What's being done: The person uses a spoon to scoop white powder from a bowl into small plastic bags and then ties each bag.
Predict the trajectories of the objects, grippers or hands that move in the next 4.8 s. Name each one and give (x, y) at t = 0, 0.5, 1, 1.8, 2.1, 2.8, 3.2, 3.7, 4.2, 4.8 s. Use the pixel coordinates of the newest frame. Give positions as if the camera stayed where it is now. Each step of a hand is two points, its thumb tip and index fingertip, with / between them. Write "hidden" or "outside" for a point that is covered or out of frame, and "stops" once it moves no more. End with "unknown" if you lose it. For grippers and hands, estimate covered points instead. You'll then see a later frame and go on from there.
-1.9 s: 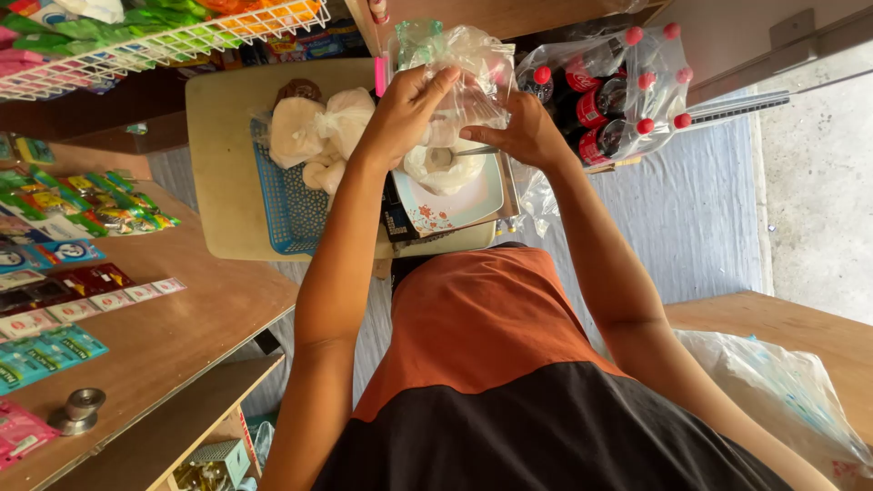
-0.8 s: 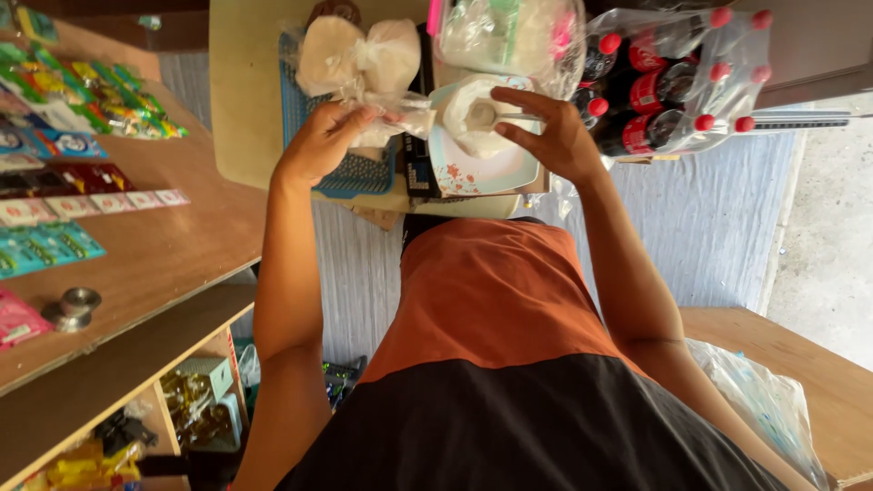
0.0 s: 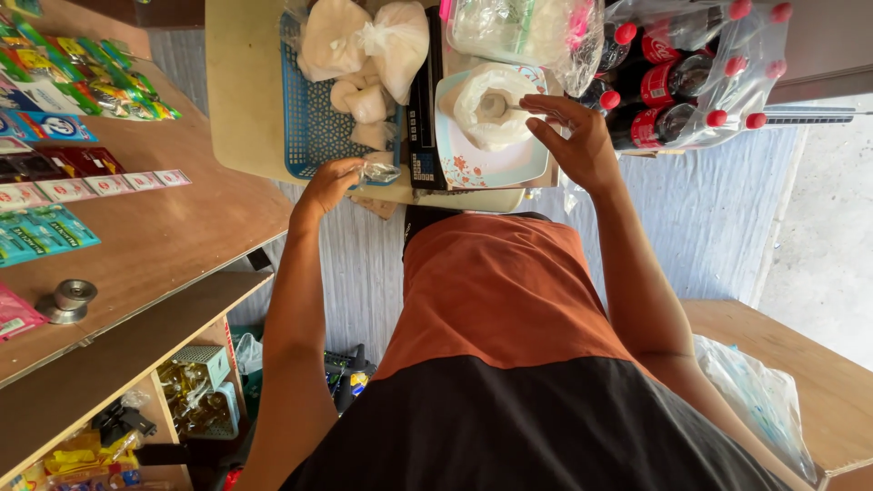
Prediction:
small clear plastic bag: (377, 172) (346, 165) stops
small clear plastic bag: hidden hidden hidden hidden hidden hidden (493, 23) (493, 8) (519, 60) (514, 68)
left hand: (357, 173)/(364, 164) (411, 94)/(406, 89) (483, 109)/(467, 95) (476, 123)/(469, 115) (471, 120)/(462, 114) (494, 38)/(486, 4) (485, 35)/(476, 27) (472, 15)/(474, 17) (485, 44)/(485, 45) (455, 51)/(457, 43)
right hand: (531, 122)/(527, 100) (534, 119)/(530, 105) (537, 130)/(555, 124) (531, 117)/(530, 117) (535, 118)/(533, 115) (555, 103)/(571, 88) (549, 93)/(560, 81) (548, 80)/(551, 70) (575, 58)/(552, 48) (585, 64)/(568, 57)

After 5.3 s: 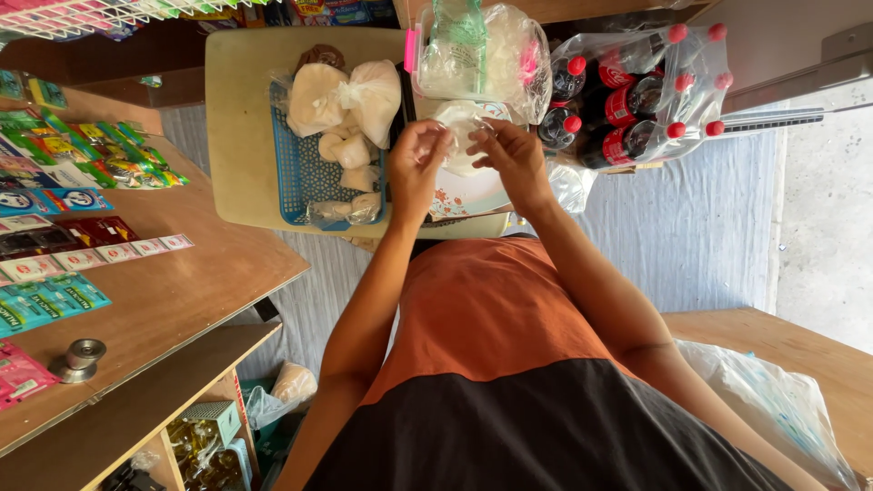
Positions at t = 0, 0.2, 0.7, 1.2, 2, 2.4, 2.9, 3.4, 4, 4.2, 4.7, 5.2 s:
small clear plastic bag: (462, 134) (449, 143) (484, 125) (415, 32) hidden hidden hidden hidden hidden hidden hidden hidden
green and clear pack of plastic bags: (457, 38) (457, 38) (457, 38) (454, 16) (449, 44) (447, 43) (450, 49) (463, 53) (465, 60) (463, 48) stops
left hand: (449, 136)/(443, 130) (464, 147)/(449, 126) (474, 132)/(476, 116) (406, 38)/(401, 29) (416, 25)/(415, 29) (416, 21)/(419, 19) (441, 40)/(432, 32) (450, 60)/(439, 35) (449, 44)/(438, 28) (433, 34)/(422, 20) (404, 72)/(399, 66) (402, 80)/(398, 77)
right hand: (483, 136)/(475, 126) (466, 153)/(458, 125) (492, 125)/(493, 103) (452, 30)/outside (462, 68)/(462, 61) (455, 60)/(463, 34) (460, 55)/(462, 31) (475, 44)/(491, 17) (491, 28)/(504, 27) (496, 66)/(493, 55) (449, 95)/(453, 82) (446, 89)/(450, 80)

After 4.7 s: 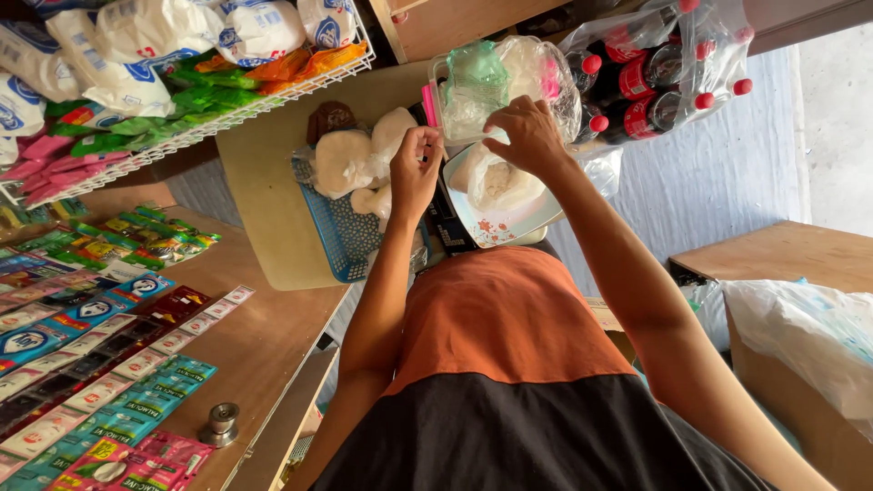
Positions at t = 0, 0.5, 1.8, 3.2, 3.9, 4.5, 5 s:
small clear plastic bag: hidden (463, 120) (491, 147) (541, 177) (523, 181) (534, 181) (536, 196)
left hand: (442, 141)/(436, 135) (441, 146)/(436, 144) (465, 145)/(472, 143) (541, 193)/(533, 190) (502, 200)/(497, 197) (539, 206)/(531, 201) (529, 210)/(520, 199)
right hand: (487, 143)/(488, 130) (482, 137)/(484, 128) (520, 138)/(512, 132) (560, 192)/(562, 181) (556, 194)/(553, 195) (554, 199)/(564, 180) (552, 220)/(573, 195)

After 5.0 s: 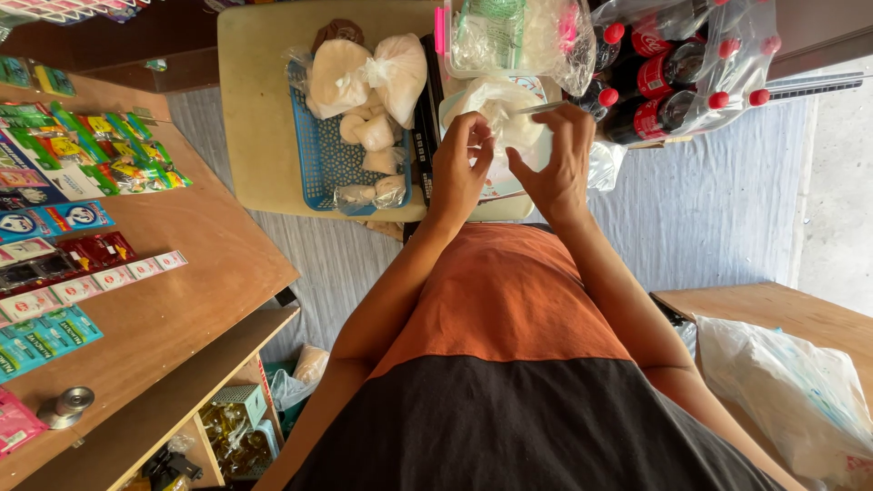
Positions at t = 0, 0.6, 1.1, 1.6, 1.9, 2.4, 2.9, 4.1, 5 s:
small clear plastic bag: (502, 120) (486, 126) (491, 135) (484, 139) (488, 148) (490, 149) (490, 155) (475, 138) (486, 127)
left hand: (494, 140)/(486, 124) (478, 136)/(457, 127) (478, 145)/(465, 139) (463, 130)/(465, 131) (471, 134)/(470, 133) (479, 151)/(471, 132) (469, 157)/(484, 146) (461, 138)/(458, 123) (490, 141)/(481, 114)
right hand: (514, 150)/(537, 115) (499, 152)/(510, 142) (514, 137)/(516, 134) (502, 149)/(506, 151) (486, 176)/(505, 160) (508, 150)/(511, 150) (510, 148)/(511, 152) (540, 99)/(536, 97) (622, 94)/(601, 102)

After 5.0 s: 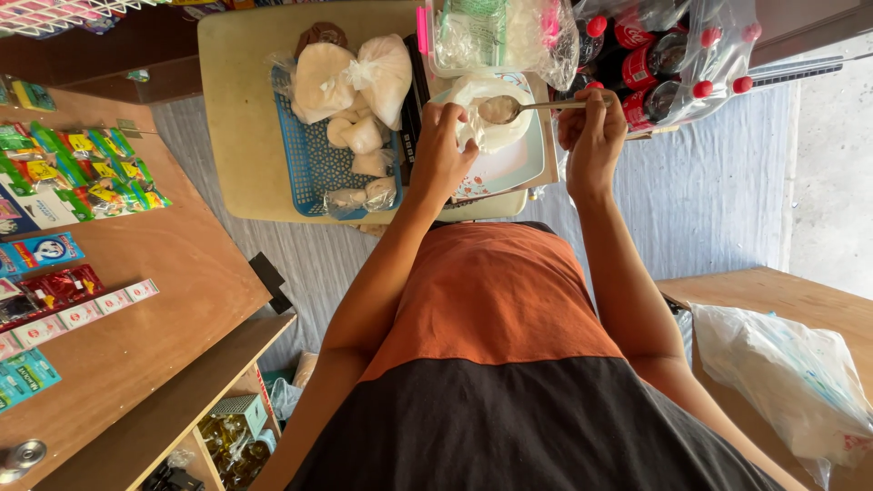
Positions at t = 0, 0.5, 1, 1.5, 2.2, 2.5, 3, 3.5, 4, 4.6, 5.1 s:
metal spoon: (529, 106) (524, 121) (512, 124) (520, 108) (508, 114) (517, 112) (525, 110) (521, 120) (492, 126) (502, 110) (506, 110)
left hand: (473, 143)/(462, 117) (489, 142)/(480, 112) (497, 141)/(487, 105) (471, 143)/(457, 108) (470, 139)/(465, 111) (466, 135)/(469, 108) (476, 137)/(472, 105) (483, 140)/(474, 106) (484, 138)/(473, 101) (465, 155)/(455, 110) (471, 159)/(465, 110)
right hand: (600, 92)/(580, 100) (582, 105)/(563, 113) (537, 120)/(534, 118) (575, 111)/(562, 111) (537, 101)/(525, 109) (559, 104)/(546, 108) (588, 101)/(571, 105) (565, 109)/(554, 113) (518, 140)/(514, 135) (531, 109)/(525, 107) (532, 111)/(528, 107)

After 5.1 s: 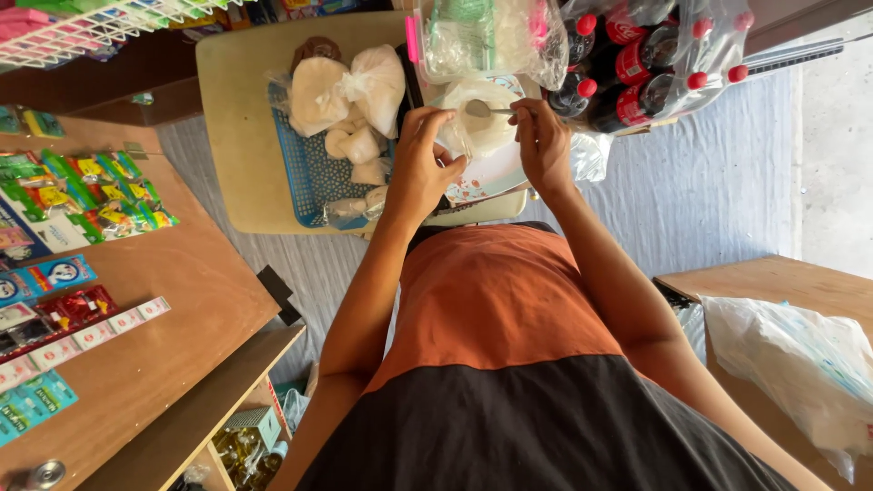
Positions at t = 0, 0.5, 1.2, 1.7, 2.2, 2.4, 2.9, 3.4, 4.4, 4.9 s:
small clear plastic bag: (453, 138) (456, 130) (452, 130) (461, 123) (468, 125) (471, 124) (472, 127) (444, 125) (454, 131) (466, 132)
metal spoon: (495, 110) (499, 115) (496, 109) (530, 101) (512, 110) (516, 110) (483, 129) (497, 111) (520, 108) (505, 121)
left hand: (463, 161)/(454, 113) (461, 152)/(452, 107) (461, 152)/(451, 105) (472, 141)/(457, 100) (480, 138)/(467, 97) (481, 138)/(468, 100) (478, 137)/(464, 96) (458, 145)/(443, 95) (464, 150)/(451, 107) (472, 149)/(460, 108)
right hand: (522, 111)/(517, 106) (513, 111)/(509, 108) (528, 92)/(516, 101) (595, 86)/(574, 95) (569, 89)/(552, 100) (570, 91)/(554, 101) (502, 140)/(497, 133) (526, 105)/(518, 105) (580, 93)/(562, 100) (555, 101)/(541, 111)

